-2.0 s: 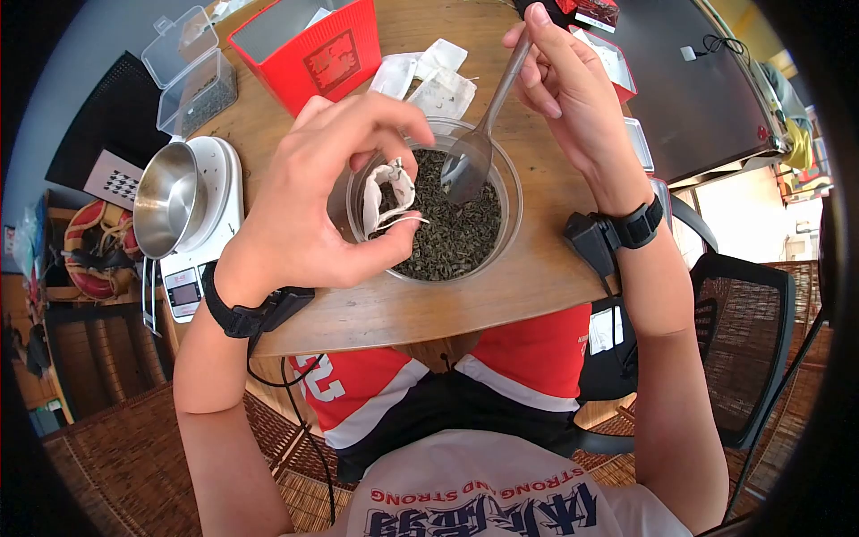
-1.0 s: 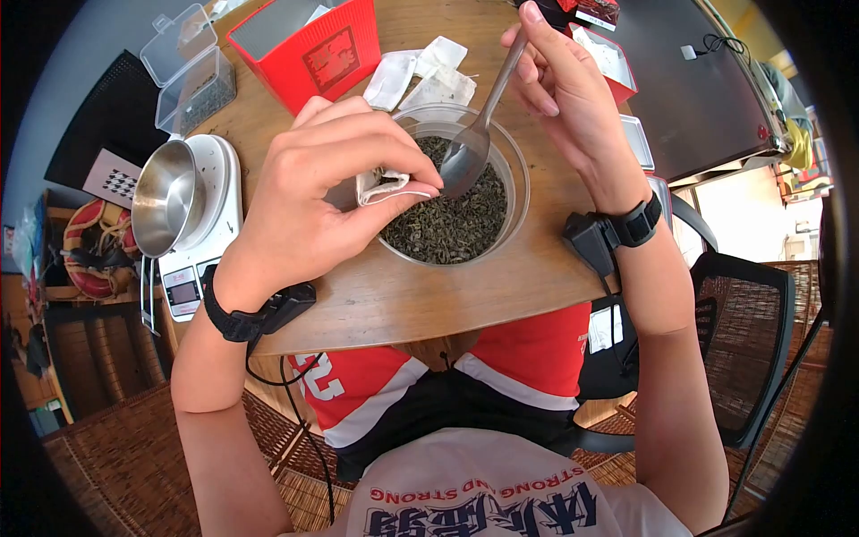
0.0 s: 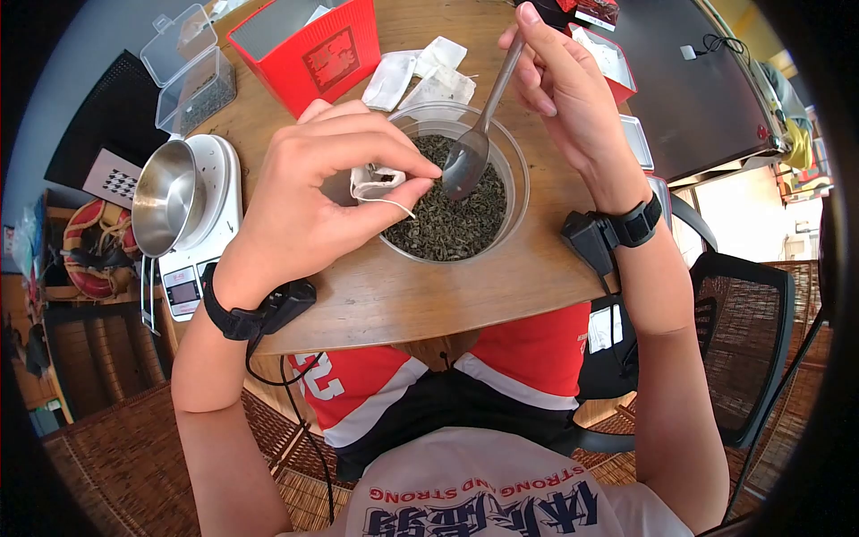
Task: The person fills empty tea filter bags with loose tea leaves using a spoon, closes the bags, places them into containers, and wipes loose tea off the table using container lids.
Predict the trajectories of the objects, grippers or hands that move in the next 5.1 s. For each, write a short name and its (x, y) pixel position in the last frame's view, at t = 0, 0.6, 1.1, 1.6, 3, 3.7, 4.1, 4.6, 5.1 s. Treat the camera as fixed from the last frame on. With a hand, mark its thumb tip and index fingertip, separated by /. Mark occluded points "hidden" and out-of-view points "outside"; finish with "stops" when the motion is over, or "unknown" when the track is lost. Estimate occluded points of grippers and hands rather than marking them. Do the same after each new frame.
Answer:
translucent gray plastic spoon: (485, 109) (483, 103) (467, 126) (499, 113) (498, 118) (497, 122) (499, 118) (537, 100) (481, 127)
white drawstring tea filter bag: (377, 181) (400, 184) (406, 187) (405, 189) (396, 189) (400, 189) (401, 186) (406, 180) (394, 170)
left hand: (409, 191)/(419, 178) (401, 205)/(433, 112) (389, 204)/(416, 115) (393, 205)/(412, 113) (403, 206)/(429, 104) (402, 202)/(433, 111) (407, 194)/(431, 108) (405, 190)/(428, 113) (410, 181)/(421, 100)

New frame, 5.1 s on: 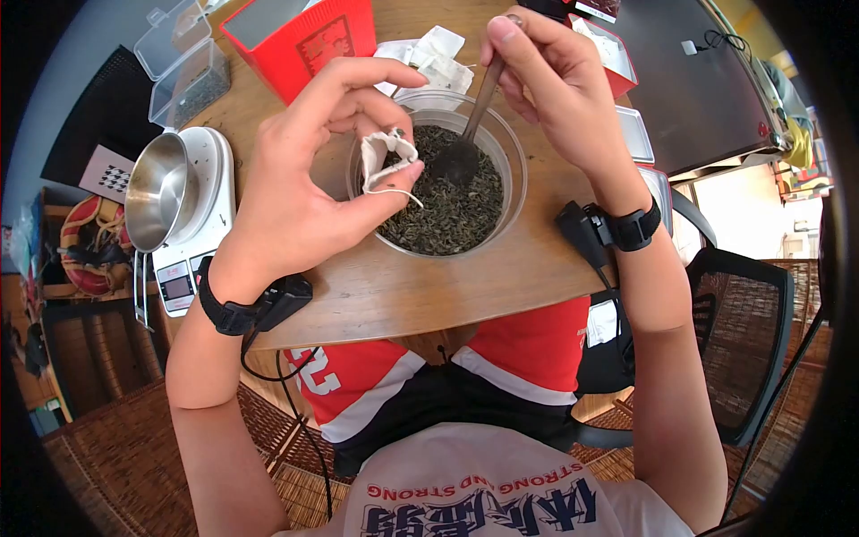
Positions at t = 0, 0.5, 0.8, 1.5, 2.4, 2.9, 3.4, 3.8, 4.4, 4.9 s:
translucent gray plastic spoon: (478, 114) (463, 132) (467, 122) (519, 80) (525, 77) (523, 82) (516, 77) (513, 76) (513, 83) (470, 107)
white drawstring tea filter bag: (387, 158) (384, 145) (397, 154) (415, 162) (407, 160) (408, 161) (407, 160) (405, 158) (397, 149) (399, 150)
left hand: (403, 170)/(415, 85) (393, 155)/(398, 67) (404, 183)/(414, 74) (419, 200)/(419, 63) (406, 190)/(415, 71) (406, 189)/(417, 72) (406, 189)/(417, 74) (409, 188)/(410, 90) (386, 168)/(394, 97) (386, 167)/(405, 104)
right hand: (498, 25)/(487, 60) (471, 42)/(463, 87) (477, 29)/(464, 76) outside/(554, 18) outside/(593, 9) (661, 7)/(601, 14) outside/(593, 6) outside/(593, 7) outside/(582, 18) (489, 27)/(478, 59)

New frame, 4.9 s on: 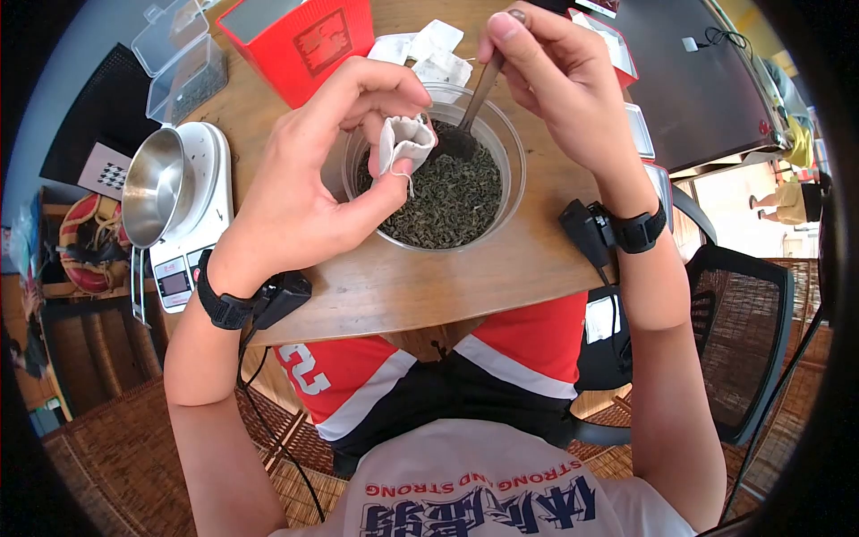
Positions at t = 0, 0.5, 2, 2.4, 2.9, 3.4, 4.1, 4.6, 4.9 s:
translucent gray plastic spoon: (475, 102) (471, 115) (513, 69) (518, 68) (524, 75) (528, 71) (543, 86) (478, 109) (483, 116)
left hand: (392, 160)/(412, 98) (401, 162)/(413, 96) (397, 174)/(416, 89) (397, 173)/(418, 87) (400, 173)/(419, 84) (400, 172)/(419, 83) (394, 168)/(416, 92) (393, 165)/(414, 119) (395, 168)/(413, 109)
right hand: (495, 24)/(483, 55) (478, 30)/(468, 73) outside/(567, 7) outside/(581, 8) outside/(602, 9) (684, 4)/(616, 7) outside/(588, 15) (489, 36)/(479, 76) (491, 29)/(477, 75)

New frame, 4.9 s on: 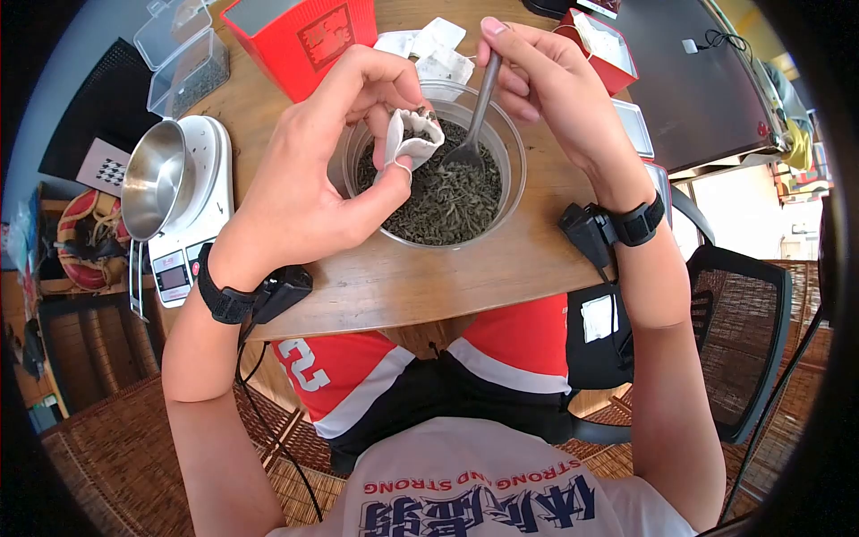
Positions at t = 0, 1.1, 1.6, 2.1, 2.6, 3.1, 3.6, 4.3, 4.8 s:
translucent gray plastic spoon: (481, 110) (523, 65) (527, 60) (509, 79) (504, 81) (511, 70) (517, 62) (470, 116) (470, 116)
white drawstring tea filter bag: (411, 138) (410, 143) (418, 141) (417, 140) (417, 145) (417, 144) (417, 141) (419, 124) (436, 126)
left hand: (391, 160)/(409, 100) (395, 167)/(406, 86) (398, 164)/(408, 84) (388, 164)/(411, 86) (380, 161)/(405, 90) (382, 159)/(403, 89) (385, 153)/(405, 88) (375, 134)/(377, 59) (388, 137)/(384, 51)
right hand: (489, 23)/(475, 69) outside/(606, 10) (665, 2)/(618, 14) (650, 6)/(598, 24) (642, 21)/(590, 42) (656, 12)/(606, 27) (650, 2)/(606, 19) (494, 33)/outside (490, 117)/(476, 92)

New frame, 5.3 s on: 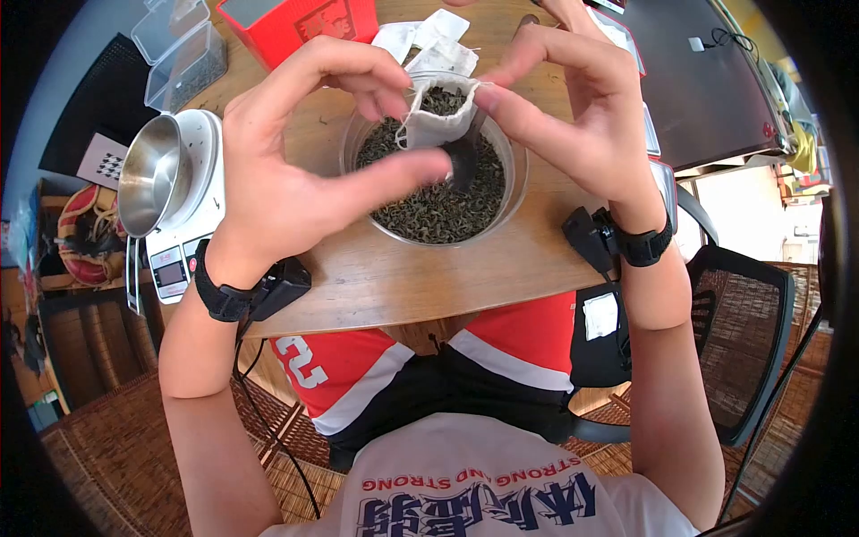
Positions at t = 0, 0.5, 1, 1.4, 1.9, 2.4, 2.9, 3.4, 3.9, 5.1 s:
white drawstring tea filter bag: (439, 115) (436, 131) (458, 150) (474, 138) (517, 94) outside hidden hidden hidden hidden
white drawstring tea filter bag: hidden hidden hidden hidden hidden hidden hidden hidden (591, 24) (358, 78)
left hand: (424, 168)/(402, 83) (387, 122)/(399, 107) (389, 128)/(395, 119) (331, 127)/(333, 116) (351, 146)/(297, 179) (339, 120)/(317, 152) (345, 96)/(336, 139) (346, 64)/(367, 117) (341, 63)/(359, 120) (354, 79)/(345, 109)
right hand: (489, 104)/(500, 91) (455, 144)/(437, 91) (468, 147)/(462, 117) (467, 126)/(463, 113) (537, 49)/(532, 29) unknown

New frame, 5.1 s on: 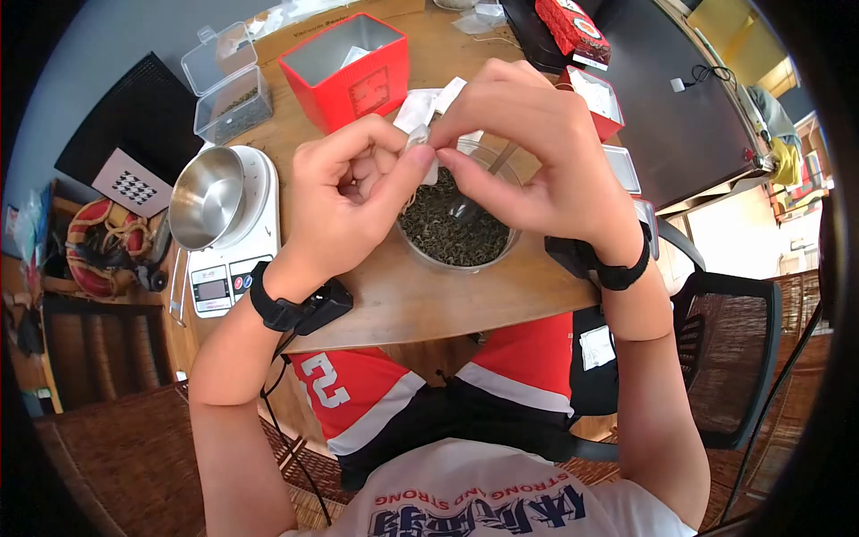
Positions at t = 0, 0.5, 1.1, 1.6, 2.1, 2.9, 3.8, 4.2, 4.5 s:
translucent gray plastic spoon: (499, 161) (499, 161) (499, 161) (499, 161) (499, 161) (478, 157) (482, 157) (481, 162) (502, 140)
white drawstring tea filter bag: (423, 150) (439, 176) (451, 200) (451, 185) (446, 186) (426, 169) (432, 179) (437, 181) (436, 185)
left hand: (416, 149)/(407, 168) (423, 168)/(420, 178) (425, 181)/(409, 169) (453, 210)/(449, 163) (439, 206)/(447, 172) (433, 188)/(443, 164) (444, 204)/(441, 171) (448, 206)/(442, 176) (447, 204)/(439, 185)
right hand: (461, 156)/(453, 139) (461, 170)/(443, 154) (482, 193)/(470, 174) (487, 185)/(475, 170) (492, 179)/(478, 169) (480, 111)/(476, 130) (483, 94)/(486, 127) (478, 90)/(482, 134) (504, 73)/(502, 108)

